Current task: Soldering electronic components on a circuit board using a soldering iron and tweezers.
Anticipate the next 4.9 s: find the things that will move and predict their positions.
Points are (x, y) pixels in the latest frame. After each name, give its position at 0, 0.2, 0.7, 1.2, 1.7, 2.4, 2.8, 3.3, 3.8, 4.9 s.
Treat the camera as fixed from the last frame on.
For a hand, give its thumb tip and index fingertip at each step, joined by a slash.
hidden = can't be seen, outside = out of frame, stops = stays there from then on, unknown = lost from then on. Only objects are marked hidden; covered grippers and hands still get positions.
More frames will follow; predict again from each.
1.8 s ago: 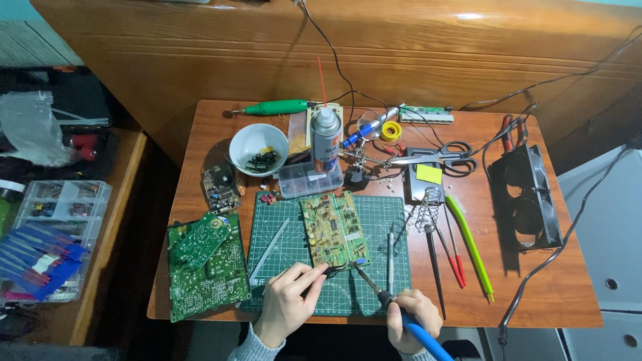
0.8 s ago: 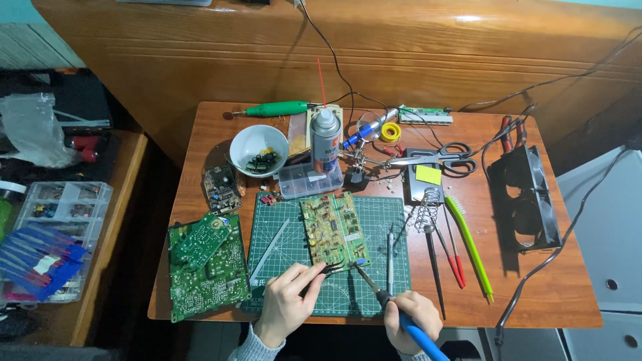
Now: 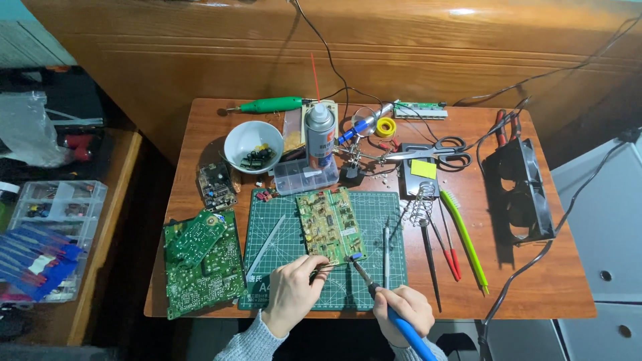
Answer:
black curved tweezers: (320, 269) (317, 270) (322, 243) (320, 248) stops
left hand: (325, 268)/(326, 262) (327, 267)/(324, 253) (310, 259)/(317, 249) (327, 265)/(327, 260) stops
right hand: (377, 290)/(376, 291) (378, 289)/(383, 297) (386, 292)/(387, 306) stops

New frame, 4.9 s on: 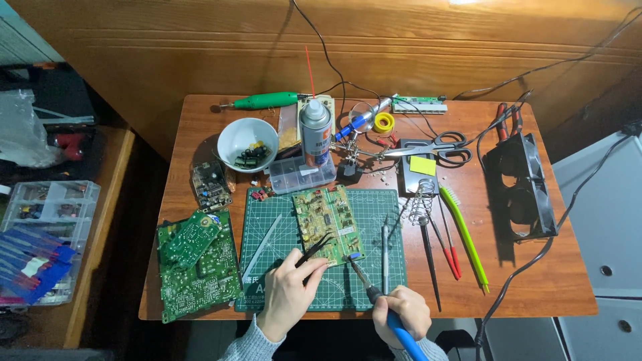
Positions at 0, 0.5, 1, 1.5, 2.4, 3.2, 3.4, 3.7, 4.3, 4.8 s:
right hand: (380, 294)/(382, 310) (379, 294)/(379, 308) (377, 299)/(377, 306) (374, 296)/(376, 305) (382, 296)/(384, 314) (383, 294)/(383, 313) (385, 294)/(385, 313) (385, 297)/(387, 316) (380, 295)/(380, 311) (372, 293)/(372, 301)

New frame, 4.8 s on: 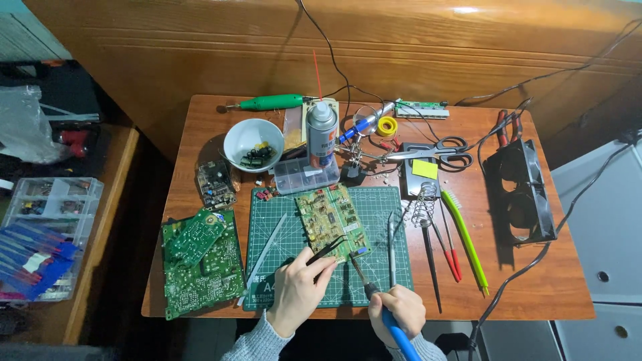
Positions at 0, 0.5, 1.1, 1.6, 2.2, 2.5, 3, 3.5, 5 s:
right hand: (375, 292)/(375, 301) (374, 293)/(373, 301) (372, 294)/(373, 299) (371, 296)/(373, 299) (375, 295)/(373, 302) (372, 294)/(373, 299) (378, 294)/(378, 306) (381, 294)/(380, 307) (391, 296)/(389, 310)

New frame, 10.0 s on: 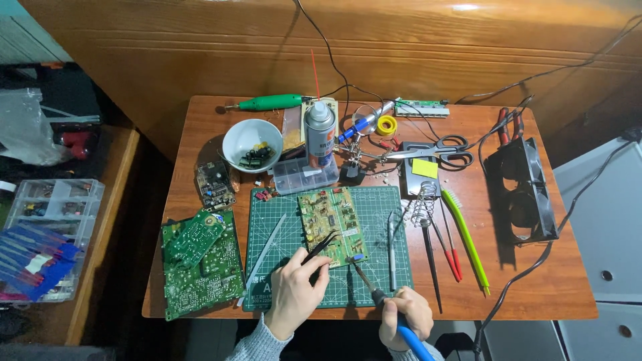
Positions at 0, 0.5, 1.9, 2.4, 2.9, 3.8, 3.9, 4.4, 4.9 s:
blue-handled soldering iron: (392, 315) (394, 316) (415, 303) (417, 304) (426, 305) stops
black curved tweezers: (319, 248) (319, 247) (304, 242) (276, 223) (283, 209) (293, 179) (324, 177) (333, 204) (342, 271)
yellow-green circuit board with components: (332, 227) (332, 228) (328, 237) (325, 230) (321, 237) (323, 249) (329, 259) (349, 267) (341, 262)
left hand: (326, 264)/(329, 261) (326, 265)/(329, 261) (315, 272)/(317, 269) (303, 249)/(300, 249) (288, 251)/(284, 245) (294, 215)/(291, 211) (309, 216)/(315, 208) (345, 229)/(336, 226) (348, 305)/(344, 280)
right hand: (390, 296)/(384, 309) (394, 298)/(388, 308) (418, 297)/(417, 291) (419, 295)/(418, 292) (432, 302)/(431, 293) stops

